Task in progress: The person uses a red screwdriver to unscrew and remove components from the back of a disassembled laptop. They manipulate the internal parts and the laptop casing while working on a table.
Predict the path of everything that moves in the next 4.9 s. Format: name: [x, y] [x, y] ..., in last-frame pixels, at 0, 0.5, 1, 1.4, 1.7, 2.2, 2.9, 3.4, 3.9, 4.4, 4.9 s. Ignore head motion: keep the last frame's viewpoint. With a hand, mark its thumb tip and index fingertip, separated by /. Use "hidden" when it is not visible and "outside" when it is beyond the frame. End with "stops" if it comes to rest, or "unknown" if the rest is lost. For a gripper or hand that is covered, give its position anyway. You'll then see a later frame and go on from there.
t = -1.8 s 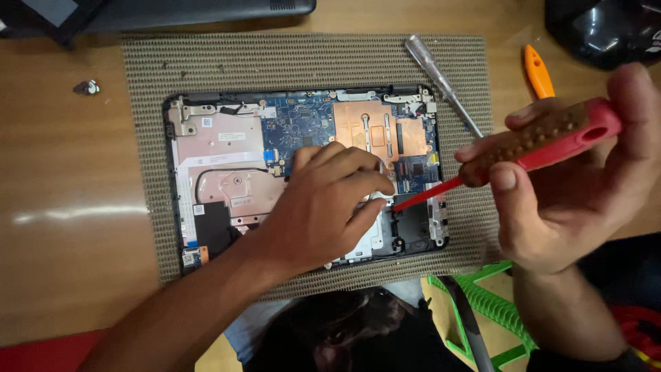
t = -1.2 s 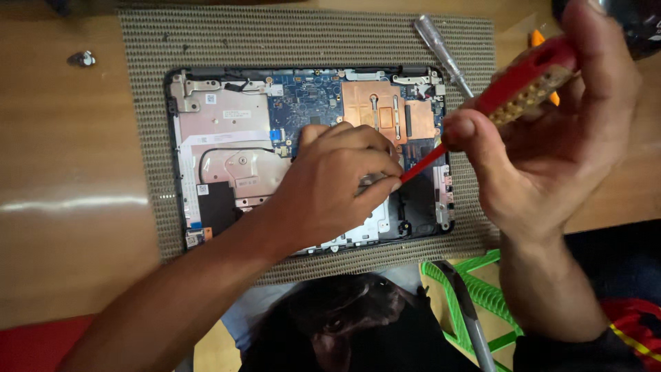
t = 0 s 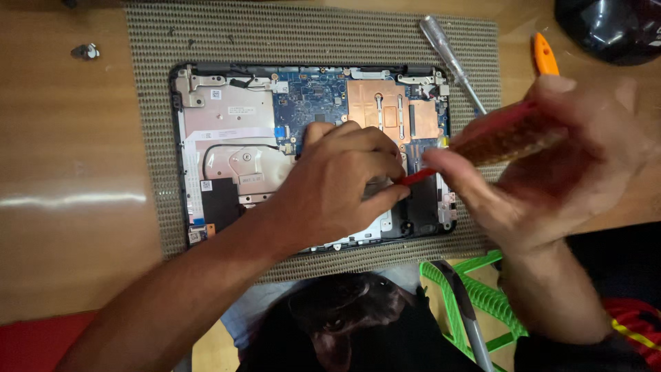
red screwdriver with brown grip: [485, 146] [445, 186] [438, 191] [433, 195] [430, 198] [426, 196] [433, 195] [450, 192] [449, 197] [448, 201] [449, 186]
left hand: [406, 197]/[402, 192] [407, 204]/[405, 197] [403, 203]/[395, 202] [398, 207]/[408, 198] [401, 202]/[412, 196] [402, 201]/[404, 200] [396, 201]/[402, 197] [391, 205]/[409, 175] [411, 203]/[410, 201] [408, 208]/[412, 202] [404, 197]/[408, 196]
right hand: [431, 162]/[548, 92] [438, 217]/[468, 141] [461, 222]/[430, 179] [417, 217]/[500, 180] [487, 223]/[442, 180] [427, 221]/[463, 162] [428, 221]/[481, 173] [480, 222]/[442, 172] [496, 231]/[445, 197] [437, 225]/[466, 185] [480, 206]/[466, 177]

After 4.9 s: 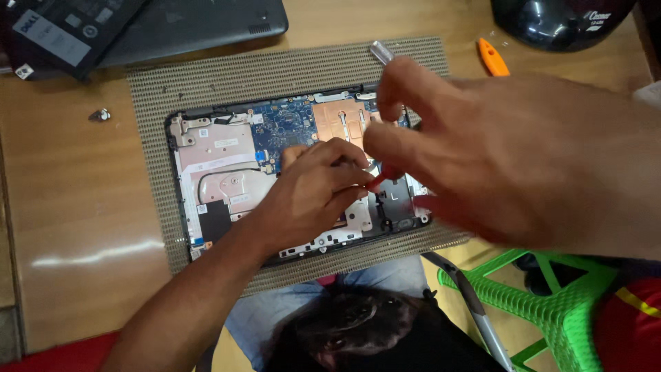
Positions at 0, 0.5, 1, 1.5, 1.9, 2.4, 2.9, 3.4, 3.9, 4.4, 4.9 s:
red screwdriver with brown grip: [387, 176] [371, 187] [394, 172] [404, 160] [424, 153] [404, 150] [394, 152] [388, 160] [407, 164] [423, 167] [440, 192]
left hand: [367, 195]/[373, 195] [340, 188]/[376, 186] [334, 181]/[373, 181] [341, 184]/[363, 171] [356, 219]/[344, 184] [281, 175]/[292, 147] [146, 157]/[156, 126] [345, 184]/[345, 157] [334, 205]/[329, 189] [327, 214]/[333, 187] [338, 210]/[344, 177]
right hand: [415, 188]/[400, 166] [447, 174]/[395, 173] [428, 187]/[405, 160] [402, 196]/[391, 143] [415, 165]/[435, 98] [408, 179]/[388, 113] [405, 176]/[391, 105] [407, 177]/[365, 129] [386, 169]/[370, 166] [454, 199]/[440, 141] [476, 229]/[475, 182]

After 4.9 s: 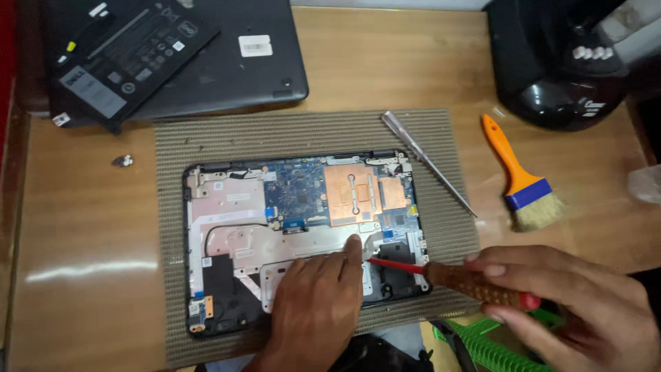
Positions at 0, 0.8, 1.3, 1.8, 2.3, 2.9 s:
red screwdriver with brown grip: [452, 279] [464, 267] [397, 257] [397, 264] [401, 267] [415, 256]
left hand: [347, 274]/[355, 242] [356, 277]/[361, 255] [382, 272]/[384, 252] [379, 275]/[383, 251] [341, 273]/[351, 246] [383, 275]/[387, 250]
right hand: [487, 321]/[487, 276] [495, 270]/[480, 251] [405, 284]/[402, 225] [389, 293]/[412, 259] [391, 305]/[400, 266] [390, 274]/[424, 250]

